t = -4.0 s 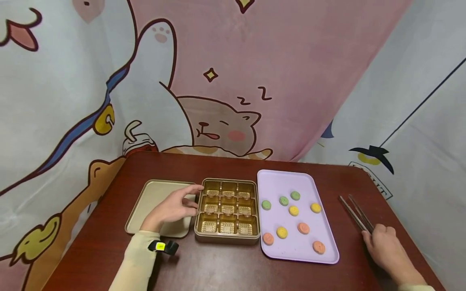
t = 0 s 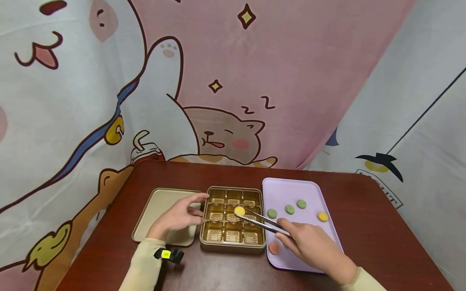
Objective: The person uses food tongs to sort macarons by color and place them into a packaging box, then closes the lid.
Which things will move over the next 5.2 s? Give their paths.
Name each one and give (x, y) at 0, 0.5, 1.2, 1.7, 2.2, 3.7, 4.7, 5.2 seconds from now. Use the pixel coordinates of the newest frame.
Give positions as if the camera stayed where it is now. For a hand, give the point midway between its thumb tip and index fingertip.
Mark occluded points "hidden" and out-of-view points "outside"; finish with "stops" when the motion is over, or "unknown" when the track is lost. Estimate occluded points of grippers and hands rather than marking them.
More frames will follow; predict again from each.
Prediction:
metal food tongs: (277, 229) (253, 235) (253, 236) (266, 233) (286, 230) (324, 258) stops
yellow macaron: (240, 211) (216, 225) (215, 236) stops
right hand: (283, 234) (262, 240) (263, 240) (274, 239) (294, 237) (332, 268) (332, 272) (328, 268)

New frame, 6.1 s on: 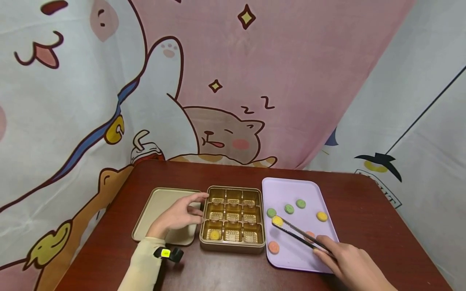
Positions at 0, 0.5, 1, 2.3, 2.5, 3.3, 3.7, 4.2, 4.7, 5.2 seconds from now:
metal food tongs: (313, 243) (294, 231) (267, 221) (256, 219) (260, 219) (301, 220) (326, 223) (341, 229) (345, 234) (349, 238)
yellow macaron: (277, 221) (257, 213) (231, 208) (217, 217) stops
right hand: (318, 251) (299, 237) (274, 228) (265, 224) (269, 224) (308, 225) (333, 230) (348, 238) (352, 243) (357, 250)

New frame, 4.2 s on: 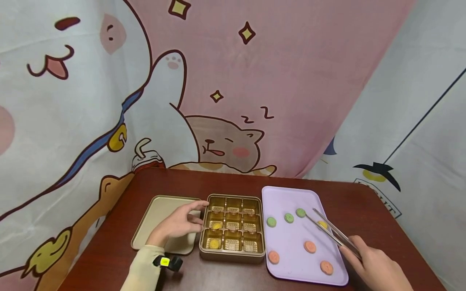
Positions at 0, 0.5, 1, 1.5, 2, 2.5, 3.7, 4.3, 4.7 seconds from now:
metal food tongs: (341, 238) (345, 244) (349, 248) (348, 248) (348, 248) (346, 248) (313, 232) (282, 219) (263, 215)
yellow macaron: (323, 226) (323, 226) (321, 225) (320, 225) (319, 225) (316, 225) (281, 209) (250, 200) (231, 198)
right hand: (349, 248) (352, 253) (358, 260) (357, 261) (354, 261) (352, 260) (319, 238) (288, 225) (270, 220)

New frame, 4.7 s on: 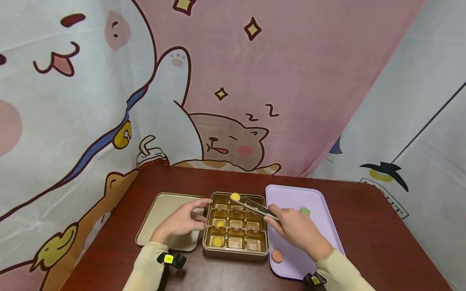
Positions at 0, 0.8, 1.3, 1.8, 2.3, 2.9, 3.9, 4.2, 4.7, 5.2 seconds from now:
metal food tongs: (267, 213) (258, 210) (260, 211) (274, 214) (297, 222) (308, 231) (308, 239) stops
yellow macaron: (235, 196) (219, 206) stops
right hand: (274, 219) (263, 216) (266, 217) (281, 222) (302, 228) (313, 237) (314, 246) stops

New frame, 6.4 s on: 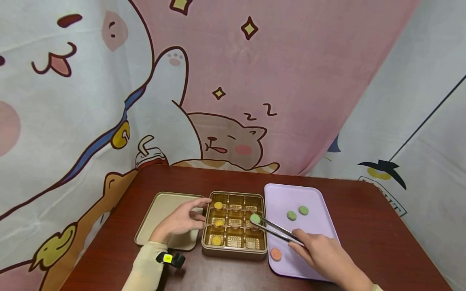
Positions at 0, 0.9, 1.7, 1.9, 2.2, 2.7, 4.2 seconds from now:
metal food tongs: (291, 238) (274, 248) (280, 245) (286, 239) (294, 233) (307, 228) (321, 237)
green macaron: (255, 219) (236, 234) (233, 242) stops
right hand: (296, 244) (282, 257) (286, 251) (292, 245) (301, 239) (313, 236) (328, 245)

